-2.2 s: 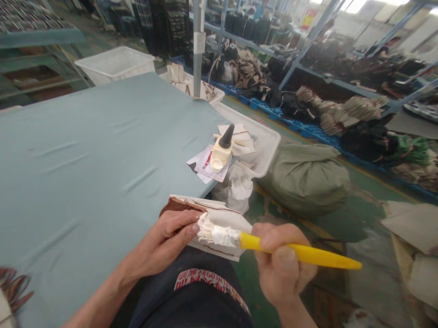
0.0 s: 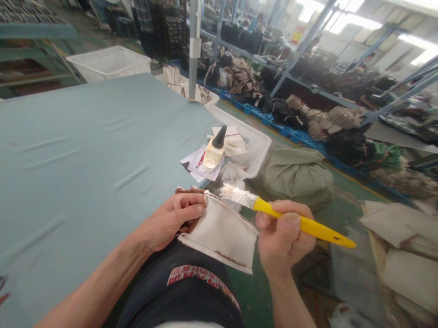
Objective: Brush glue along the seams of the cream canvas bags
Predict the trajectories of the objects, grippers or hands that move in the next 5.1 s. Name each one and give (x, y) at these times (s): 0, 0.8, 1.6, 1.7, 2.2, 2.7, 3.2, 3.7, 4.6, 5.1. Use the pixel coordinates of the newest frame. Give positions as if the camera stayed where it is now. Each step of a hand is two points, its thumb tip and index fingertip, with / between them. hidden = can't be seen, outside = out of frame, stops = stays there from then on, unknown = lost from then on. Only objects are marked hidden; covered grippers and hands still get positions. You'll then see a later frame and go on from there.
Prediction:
yellow-handled glue brush: (286, 216) (260, 219) (248, 234) (259, 236) (322, 267) (382, 311) (418, 319) outside outside (352, 326)
cream canvas bag with brown trim: (220, 231) (212, 242) (196, 255) (203, 254) (249, 275) (311, 313) (295, 290) (283, 290) (282, 265) (260, 261)
left hand: (212, 209)/(204, 216) (206, 217)/(200, 222) (191, 221)/(207, 234) (188, 225)/(206, 232) (214, 245)/(226, 240) (288, 327)/outside (295, 298)/(289, 315) (280, 302)/(277, 322) (267, 287)/(282, 306) (258, 277)/(271, 291)
right hand: (283, 214)/(267, 213) (253, 214)/(243, 210) (243, 230)/(238, 223) (253, 230)/(246, 223) (323, 261)/(299, 249) (383, 302)/(351, 286) (435, 321)/(395, 309) (413, 327)/(376, 321) (401, 322)/(370, 320) (343, 324)/(323, 327)

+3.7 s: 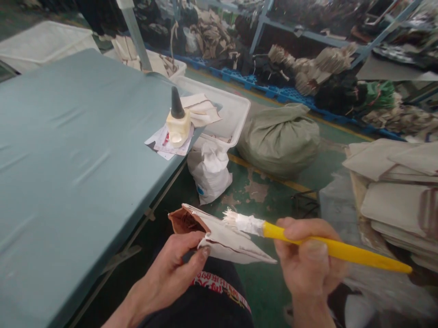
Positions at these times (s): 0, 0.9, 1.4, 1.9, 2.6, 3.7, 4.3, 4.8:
yellow-handled glue brush: (311, 242) (308, 243) (259, 252) (278, 237) (274, 215) (261, 210) (240, 219) (242, 237)
cream canvas bag with brown trim: (220, 237) (218, 218) (203, 221) (204, 211) (204, 212) (221, 224) (215, 226) (214, 223)
left hand: (211, 248)/(213, 265) (203, 238)/(210, 251) (194, 232)/(204, 241) (195, 229)/(203, 238) (198, 222)/(205, 230) (195, 230)/(209, 226) (192, 233)/(203, 217) (184, 226)/(196, 211)
right hand: (306, 238)/(279, 242) (301, 237)/(278, 243) (247, 252)/(237, 259) (255, 233)/(245, 243) (273, 205)/(260, 220) (252, 207)/(239, 213) (231, 217)/(225, 221) (219, 240)/(214, 235)

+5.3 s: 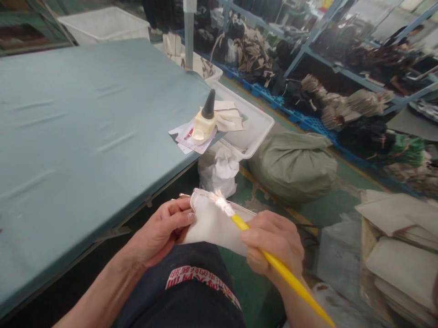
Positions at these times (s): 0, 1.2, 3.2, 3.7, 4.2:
yellow-handled glue brush: (268, 254) outside hidden hidden hidden
cream canvas bag with brown trim: (216, 225) outside outside stops
right hand: (238, 242)/(231, 235) outside unknown

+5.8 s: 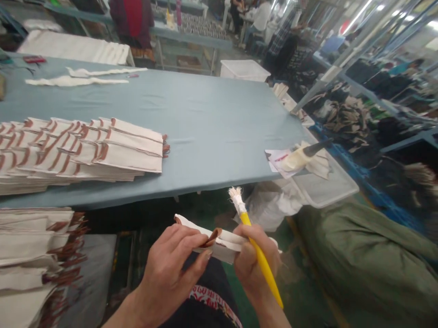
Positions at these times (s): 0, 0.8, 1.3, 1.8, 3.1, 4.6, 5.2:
yellow-handled glue brush: (255, 246) (238, 235) (217, 239) (252, 293) (252, 256) (248, 268) (243, 289)
cream canvas bag with brown trim: (224, 244) (230, 248) (193, 240) (168, 222) (191, 211) (202, 246) (202, 251)
left hand: (204, 244)/(209, 244) (200, 244)/(203, 252) (175, 242)/(176, 260) (170, 237)/(166, 259) (183, 227)/(184, 243) (200, 239)/(207, 243) (196, 240)/(208, 236)
right hand: (246, 244)/(240, 231) (233, 235)/(227, 223) (211, 244)/(205, 225) (227, 262)/(228, 260) (242, 242)/(230, 251) (224, 244)/(218, 247) (217, 279)/(218, 275)

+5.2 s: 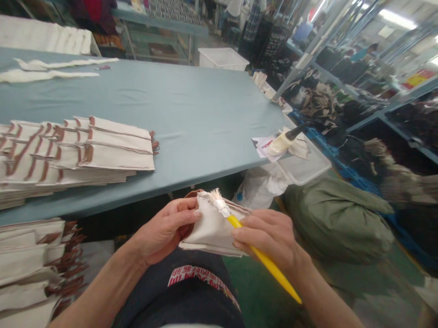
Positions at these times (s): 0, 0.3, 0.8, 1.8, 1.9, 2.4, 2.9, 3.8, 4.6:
yellow-handled glue brush: (255, 246) (261, 253) (230, 257) (271, 181) (270, 181) (267, 242) (265, 261) (282, 225) (274, 236)
cream canvas bag with brown trim: (214, 228) (214, 230) (219, 223) (219, 215) (217, 215) (195, 206) (200, 210) (218, 215) (225, 233)
left hand: (210, 216)/(217, 214) (211, 218)/(218, 215) (204, 220)/(209, 219) (208, 230)/(205, 248) (209, 229)/(206, 246) (197, 221)/(195, 240) (198, 222)/(200, 240) (212, 213)/(209, 224) (227, 226)/(226, 226)
right hand: (232, 243)/(232, 241) (241, 245)/(240, 245) (206, 253)/(200, 251) (267, 171)/(257, 175) (268, 173)/(260, 176) (241, 229)/(235, 232) (242, 241)/(236, 241) (267, 217)/(257, 224) (253, 231)/(250, 234)

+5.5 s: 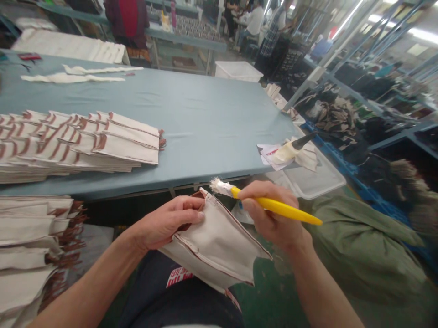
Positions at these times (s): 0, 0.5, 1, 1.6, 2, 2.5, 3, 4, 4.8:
yellow-handled glue brush: (266, 202) (265, 196) (281, 183) (299, 201) (274, 206) (290, 213) (306, 225) hidden (275, 193)
cream canvas bag with brown trim: (216, 244) (220, 228) (236, 217) (226, 227) (237, 231) (245, 242) (239, 230) (236, 217) (205, 187)
left hand: (212, 221)/(214, 222) (224, 217)/(226, 214) (225, 220)/(227, 223) (222, 217)/(226, 228) (232, 222)/(234, 225) (235, 216)/(234, 218) (227, 216)/(230, 212) (227, 208)/(230, 206) (205, 204)/(208, 216)
right hand: (240, 202)/(238, 207) (251, 192)/(246, 190) (275, 175)/(265, 178) (296, 192)/(280, 201) (258, 200)/(251, 203) (262, 205)/(258, 211) (278, 214)/(269, 216) unknown

